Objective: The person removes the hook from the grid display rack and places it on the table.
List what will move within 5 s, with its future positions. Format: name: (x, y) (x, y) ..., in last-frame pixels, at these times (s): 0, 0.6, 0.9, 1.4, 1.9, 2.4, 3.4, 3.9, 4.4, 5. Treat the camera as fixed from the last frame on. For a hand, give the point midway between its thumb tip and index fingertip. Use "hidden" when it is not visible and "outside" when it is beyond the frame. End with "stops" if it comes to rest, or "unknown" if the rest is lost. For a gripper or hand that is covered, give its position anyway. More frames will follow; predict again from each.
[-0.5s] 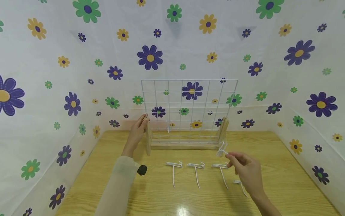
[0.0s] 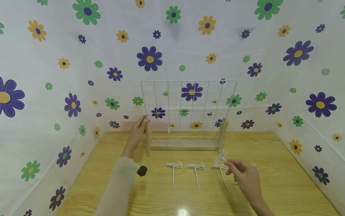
short white wire hook: (221, 158) (218, 166) (216, 169) (212, 173) (210, 177) (210, 180) (210, 181) stops
right hand: (225, 161) (221, 168) (220, 172) (216, 175) (214, 178) (213, 179) (214, 184) (214, 187) (213, 191) (214, 193)

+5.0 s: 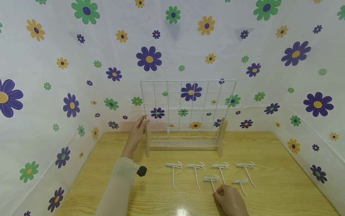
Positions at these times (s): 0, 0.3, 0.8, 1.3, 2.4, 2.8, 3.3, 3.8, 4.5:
right hand: (213, 192) (214, 193) (213, 189) (212, 177) (199, 156) (191, 149) (182, 143) (176, 138) (169, 134)

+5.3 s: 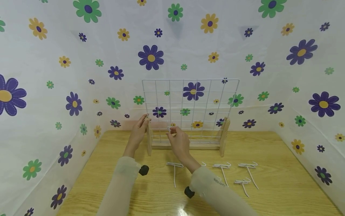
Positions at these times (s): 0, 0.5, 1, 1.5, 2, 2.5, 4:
short white wire hook: (169, 128) (170, 127) (170, 125) (171, 123) (173, 121) (179, 121) (198, 137)
right hand: (169, 131) (171, 128) (172, 125) (173, 123) (176, 122) (183, 123) (203, 140)

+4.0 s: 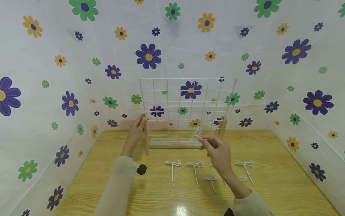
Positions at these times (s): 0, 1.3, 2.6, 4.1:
short white wire hook: (196, 136) (198, 153) (187, 173) (184, 176)
right hand: (201, 139) (202, 155) (191, 173) (188, 177)

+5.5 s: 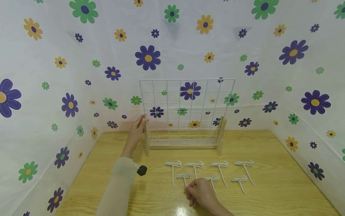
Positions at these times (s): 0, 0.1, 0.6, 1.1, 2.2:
left hand: (147, 116) (147, 116) (147, 117) (147, 116) (153, 133)
right hand: (186, 188) (186, 189) (186, 190) (186, 188) (193, 153)

